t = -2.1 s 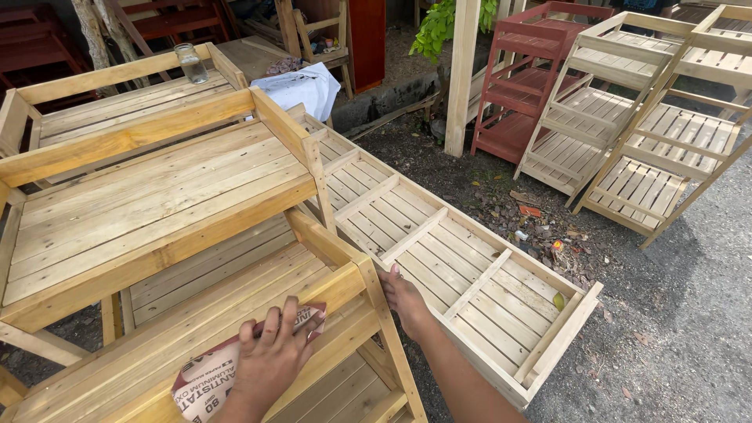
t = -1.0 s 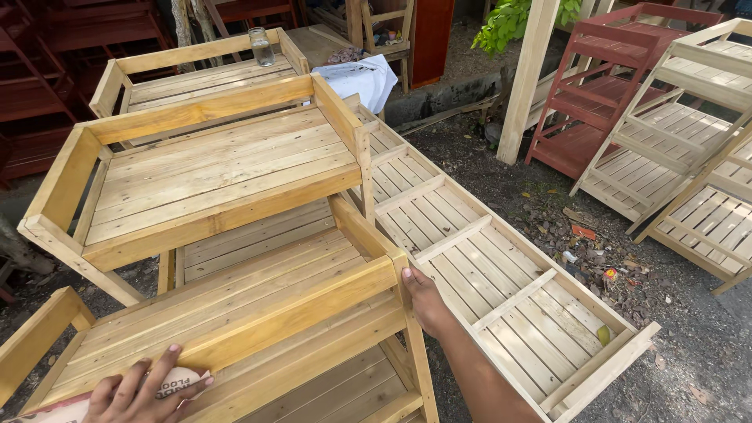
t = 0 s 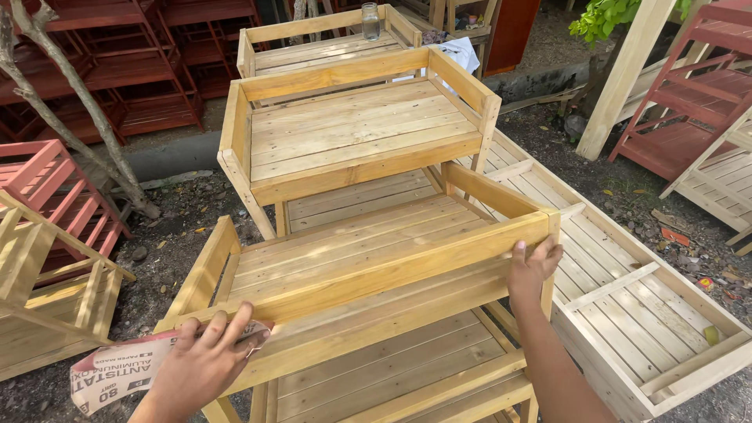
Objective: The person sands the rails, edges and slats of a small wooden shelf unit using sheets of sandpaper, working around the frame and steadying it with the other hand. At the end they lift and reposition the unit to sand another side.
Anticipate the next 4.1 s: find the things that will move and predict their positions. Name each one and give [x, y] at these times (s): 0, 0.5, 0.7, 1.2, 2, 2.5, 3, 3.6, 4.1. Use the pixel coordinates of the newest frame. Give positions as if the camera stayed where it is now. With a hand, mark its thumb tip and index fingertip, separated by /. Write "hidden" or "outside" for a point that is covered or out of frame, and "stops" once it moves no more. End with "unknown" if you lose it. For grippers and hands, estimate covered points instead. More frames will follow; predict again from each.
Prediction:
printed sandpaper sheet: [159, 362] [162, 350] [78, 379] [185, 332] [249, 320] [232, 314] [435, 252] [280, 303] [442, 247]
left hand: [235, 357]/[247, 332] [234, 350]/[249, 327] [177, 369]/[189, 346] [251, 334]/[275, 315] [308, 318]/[323, 301] [305, 318]/[298, 310] [495, 259]/[480, 249] [326, 303]/[337, 279] [503, 246]/[485, 238]
right hand: [520, 237]/[557, 230] [381, 296]/[432, 266] [385, 294]/[434, 264] [387, 295]/[435, 262] [386, 296]/[434, 260] [415, 316]/[440, 273] [493, 311]/[494, 274] [536, 244]/[567, 225] [525, 232]/[512, 226]

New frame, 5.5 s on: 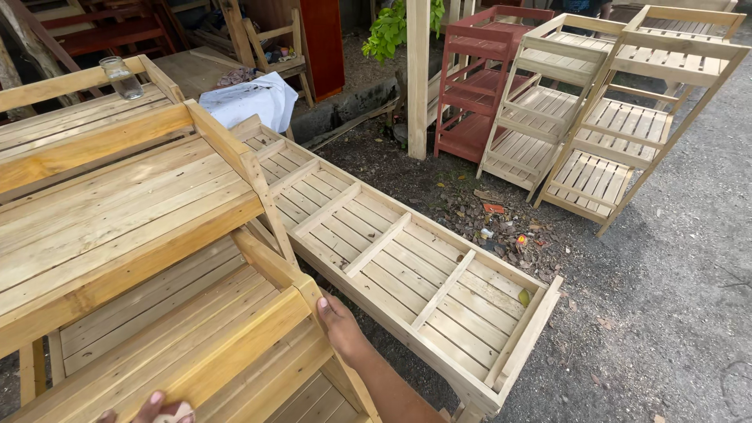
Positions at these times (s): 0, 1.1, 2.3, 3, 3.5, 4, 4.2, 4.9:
printed sandpaper sheet: [170, 414] outside outside outside outside outside outside outside
left hand: [216, 389]/[225, 360] [151, 405]/[159, 372] [193, 408]/[185, 370] [194, 407]/[189, 372] outside outside outside outside
right hand: [320, 296]/[311, 294] [323, 283]/[316, 287] [323, 287]/[312, 280] [330, 273]/[316, 277] [186, 342]/[192, 321] [139, 391]/[179, 375] [112, 395]/[147, 385] [108, 407]/[145, 392]

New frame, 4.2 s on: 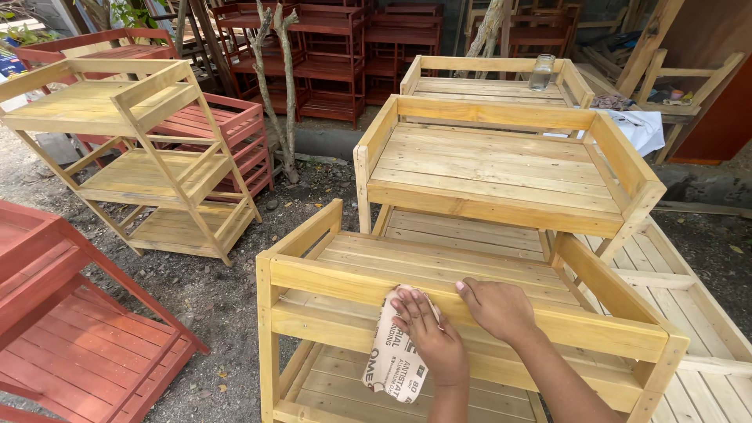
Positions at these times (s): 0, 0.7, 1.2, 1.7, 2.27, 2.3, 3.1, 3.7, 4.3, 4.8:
printed sandpaper sheet: [402, 343] [330, 330] [334, 331] [295, 330] [294, 328] [299, 329] [361, 340] [296, 321] [266, 259] [271, 272]
left hand: [426, 299]/[403, 280] [327, 278]/[314, 270] [337, 284]/[325, 273] [301, 282]/[315, 288] [303, 280]/[305, 275] [297, 279]/[302, 276] [397, 294]/[384, 271] [345, 283]/[334, 260] [300, 242]/[290, 227] [322, 274]/[324, 255]
right hand: [461, 284]/[470, 295] [456, 289]/[467, 299] [455, 288]/[466, 297] [451, 290]/[468, 300] [449, 292]/[469, 299] [449, 292]/[469, 299] [454, 293]/[469, 302] [464, 289]/[477, 304] [378, 302]/[403, 286] [324, 307]/[340, 274]

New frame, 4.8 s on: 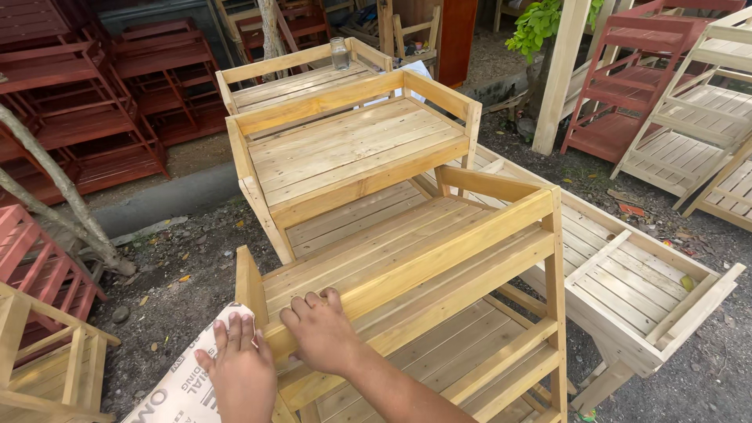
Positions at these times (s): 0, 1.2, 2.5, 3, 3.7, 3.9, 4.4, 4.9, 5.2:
printed sandpaper sheet: [200, 376] [204, 395] [216, 379] [214, 382] [220, 380] [213, 396] [219, 417] [228, 415] [206, 396]
left hand: [261, 334]/[249, 315] [262, 326]/[254, 310] [281, 330]/[262, 312] [293, 337]/[270, 312] [278, 331]/[259, 317] [287, 342]/[260, 319] [264, 354]/[237, 338] [273, 359]/[241, 349] [260, 325]/[244, 311]
right hand: [290, 361]/[285, 319] [300, 353]/[294, 311] [308, 345]/[294, 311] [306, 347]/[295, 313] stops

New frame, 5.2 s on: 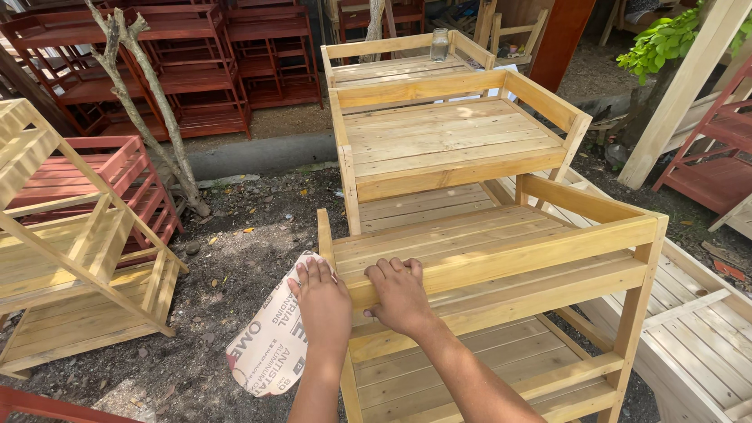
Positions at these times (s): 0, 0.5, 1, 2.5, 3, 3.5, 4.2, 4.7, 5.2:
printed sandpaper sheet: [280, 329] [280, 319] [292, 338] [291, 313] [324, 286] [337, 285] [305, 293] [301, 292] [435, 273]
left hand: [334, 281]/[321, 266] [341, 292]/[319, 273] [351, 321]/[334, 291] [360, 319]/[363, 289] [374, 308]/[383, 287] [385, 307]/[395, 289] [373, 306]/[386, 295] [351, 317]/[367, 300] [480, 302]/[492, 276]
right hand: [367, 316]/[368, 276] [367, 316]/[369, 275] [369, 312]/[371, 272] [384, 314]/[392, 269] [423, 306]/[435, 260] [421, 310]/[434, 262] [420, 309]/[432, 263] [417, 310]/[427, 264] [555, 281]/[580, 228]

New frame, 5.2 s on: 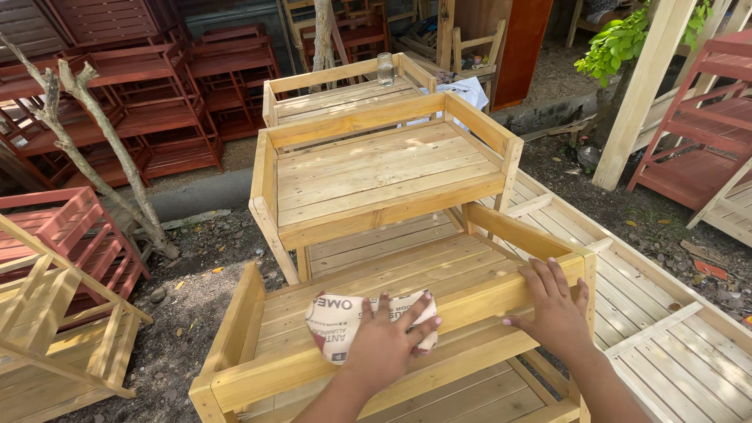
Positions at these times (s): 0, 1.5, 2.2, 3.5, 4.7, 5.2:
printed sandpaper sheet: [370, 325] [414, 302] [461, 287] [388, 317] [414, 318] [352, 336]
left hand: [420, 355]/[432, 323] [459, 320]/[472, 289] [512, 309]/[516, 273] [448, 340]/[461, 307] [466, 335]/[480, 309] [396, 360]/[420, 335]
right hand: [502, 321]/[522, 262] [495, 313]/[502, 268] [542, 294]/[549, 260] [529, 296]/[544, 262] [528, 306]/[543, 267] [543, 300]/[560, 270]

